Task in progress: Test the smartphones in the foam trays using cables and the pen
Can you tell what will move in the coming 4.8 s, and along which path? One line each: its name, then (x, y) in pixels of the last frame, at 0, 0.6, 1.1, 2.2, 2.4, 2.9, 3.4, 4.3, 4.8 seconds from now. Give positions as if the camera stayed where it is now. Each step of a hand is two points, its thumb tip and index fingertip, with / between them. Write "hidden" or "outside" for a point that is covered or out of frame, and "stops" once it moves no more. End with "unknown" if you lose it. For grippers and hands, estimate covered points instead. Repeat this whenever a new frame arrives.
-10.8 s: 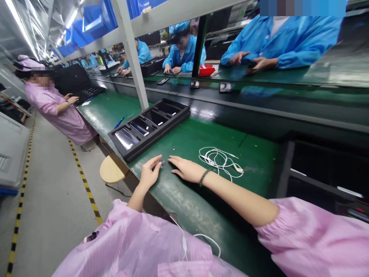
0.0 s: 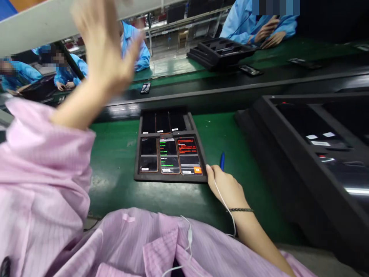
white wired earphones: (225, 205) (236, 227) (215, 186) outside outside (209, 244) (205, 239) outside outside
smartphone with red test text: (189, 155) (189, 155) (191, 174) (200, 193) (199, 190) (200, 188) (199, 188) (196, 190) (196, 190)
left hand: (141, 86)/(136, 70) (129, 182)/(129, 172) (115, 163)/(118, 157) (179, 180)/(180, 173) (191, 167)/(188, 163) (192, 165)/(188, 167) (191, 163)/(186, 167) outside outside
right hand: (208, 169)/(209, 175) (210, 188)/(211, 195) (191, 149)/(192, 155) outside (228, 248)/(233, 268) (194, 225)/(208, 245) (196, 227)/(202, 232) (233, 245)/(231, 240) (233, 233)/(230, 228)

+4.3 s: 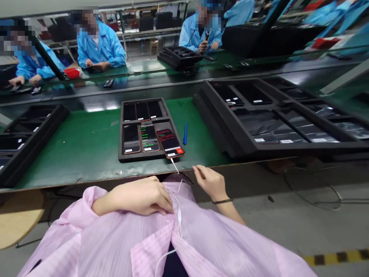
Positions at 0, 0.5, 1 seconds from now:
white wired earphones: (178, 192) (174, 207) hidden
left hand: (169, 216)/(175, 223) (173, 213)/(172, 215) unknown
right hand: (194, 168)/(194, 169) (194, 162)/(193, 164) (191, 152)/(190, 157)

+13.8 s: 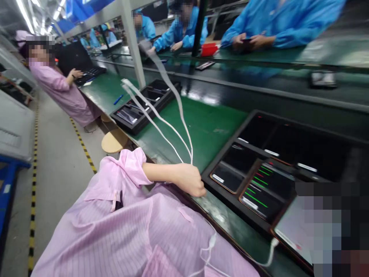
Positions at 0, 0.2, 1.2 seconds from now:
bunch of white charging cables: (167, 123) (200, 139) (205, 134)
left hand: (202, 194)/(192, 189) (203, 195)/(193, 188) (198, 172)/(195, 173)

